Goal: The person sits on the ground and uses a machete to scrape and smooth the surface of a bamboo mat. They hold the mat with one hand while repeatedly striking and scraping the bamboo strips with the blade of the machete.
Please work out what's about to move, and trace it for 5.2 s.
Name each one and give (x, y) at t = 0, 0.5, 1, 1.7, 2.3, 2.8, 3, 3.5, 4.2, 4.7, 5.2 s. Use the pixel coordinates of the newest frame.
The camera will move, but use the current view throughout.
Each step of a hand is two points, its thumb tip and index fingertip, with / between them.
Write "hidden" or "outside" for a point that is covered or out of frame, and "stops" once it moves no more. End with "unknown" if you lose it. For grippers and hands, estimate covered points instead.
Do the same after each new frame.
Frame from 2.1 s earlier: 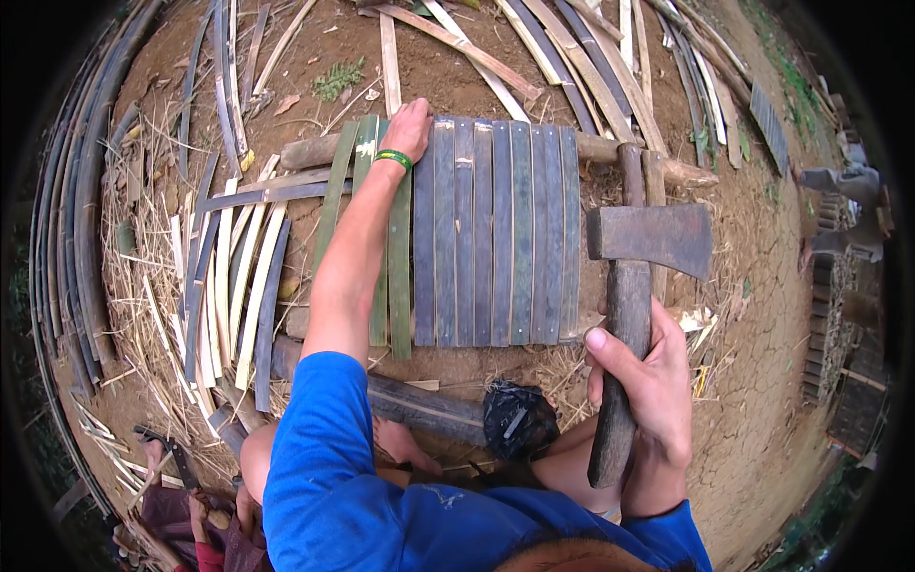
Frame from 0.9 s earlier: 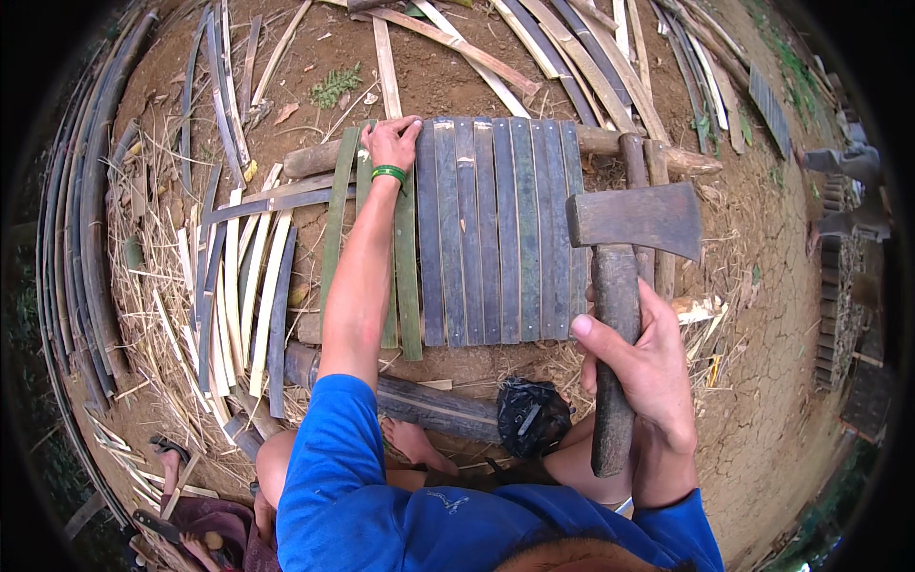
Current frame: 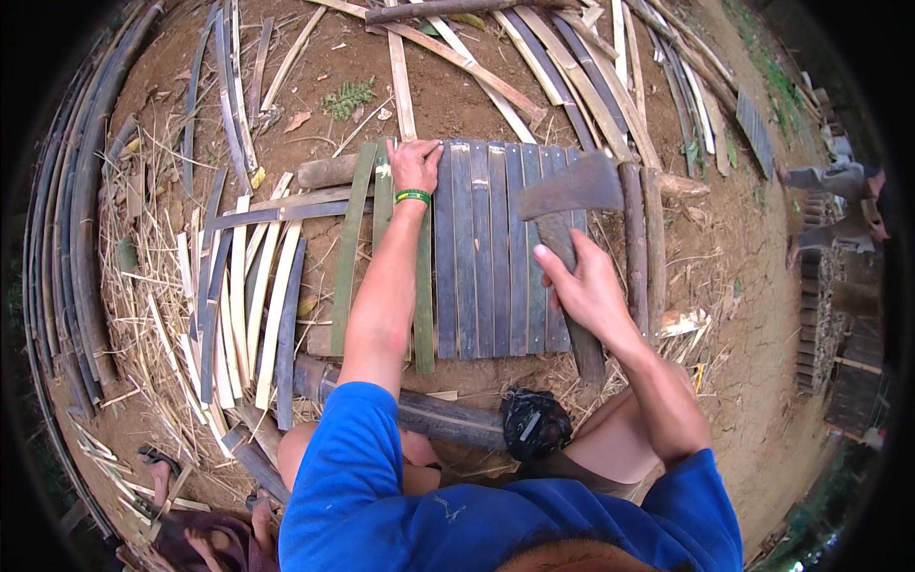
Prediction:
axe with wooden handle: (563, 243) (500, 172) (491, 167) (476, 157) (468, 159) (523, 191) (493, 180) (470, 153) (486, 156) (470, 154) (473, 157)
left hand: (441, 147)/(437, 143) (446, 148)/(444, 144) (444, 150)/(445, 145) (443, 152)/(443, 146) (444, 153)/(445, 148) (455, 205)/(439, 174) (466, 238)/(450, 205) (468, 245)/(451, 212) (465, 243)/(449, 210) (463, 238)/(449, 206) (472, 237)/(455, 204)
right hand: (537, 249)/(550, 248) (480, 177)/(502, 168) (474, 169)/(495, 159) (463, 161)/(483, 149) (458, 167)/(477, 158) (504, 190)/(521, 181) (480, 184)/(496, 166) (460, 160)/(473, 146) (464, 163)/(480, 153) (461, 168)/(477, 155) (461, 155)/(479, 146)

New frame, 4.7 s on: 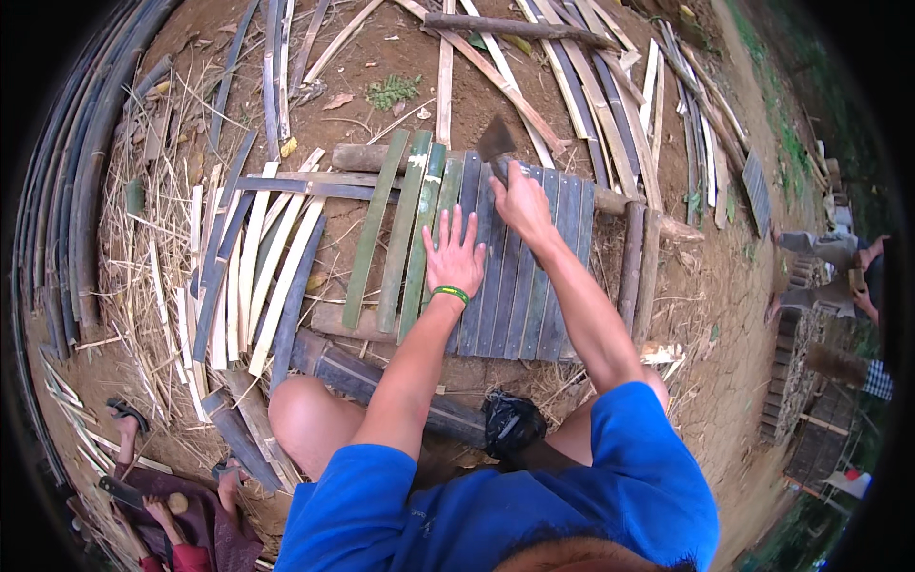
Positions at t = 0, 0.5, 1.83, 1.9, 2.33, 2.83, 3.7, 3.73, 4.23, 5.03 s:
axe with wooden handle: (503, 169) (506, 172) (654, 318) (651, 317) (643, 305) (633, 302) (694, 308) (693, 307) (662, 294) (624, 285)
green bamboo slat: (448, 197) (448, 197) (443, 264) (441, 263) (451, 250) (449, 248) (449, 261) stops
left hand: (480, 244)/(473, 212) (488, 244)/(479, 211) (447, 228)/(425, 214) (445, 229)/(422, 213) (439, 274)/(428, 254) (433, 274)/(430, 249) (508, 414)/(501, 412) (507, 415)/(501, 412) (446, 320)/(445, 320) (440, 328)/(434, 327)
right hand: (492, 180)/(509, 171) (496, 168)/(512, 163) (654, 292)/(638, 295) (652, 291)/(636, 294) (641, 287)/(627, 287) (629, 279)/(615, 280) (707, 279)/(694, 283) (707, 278)/(695, 283) (665, 263)/(655, 270) (617, 252)/(607, 261)

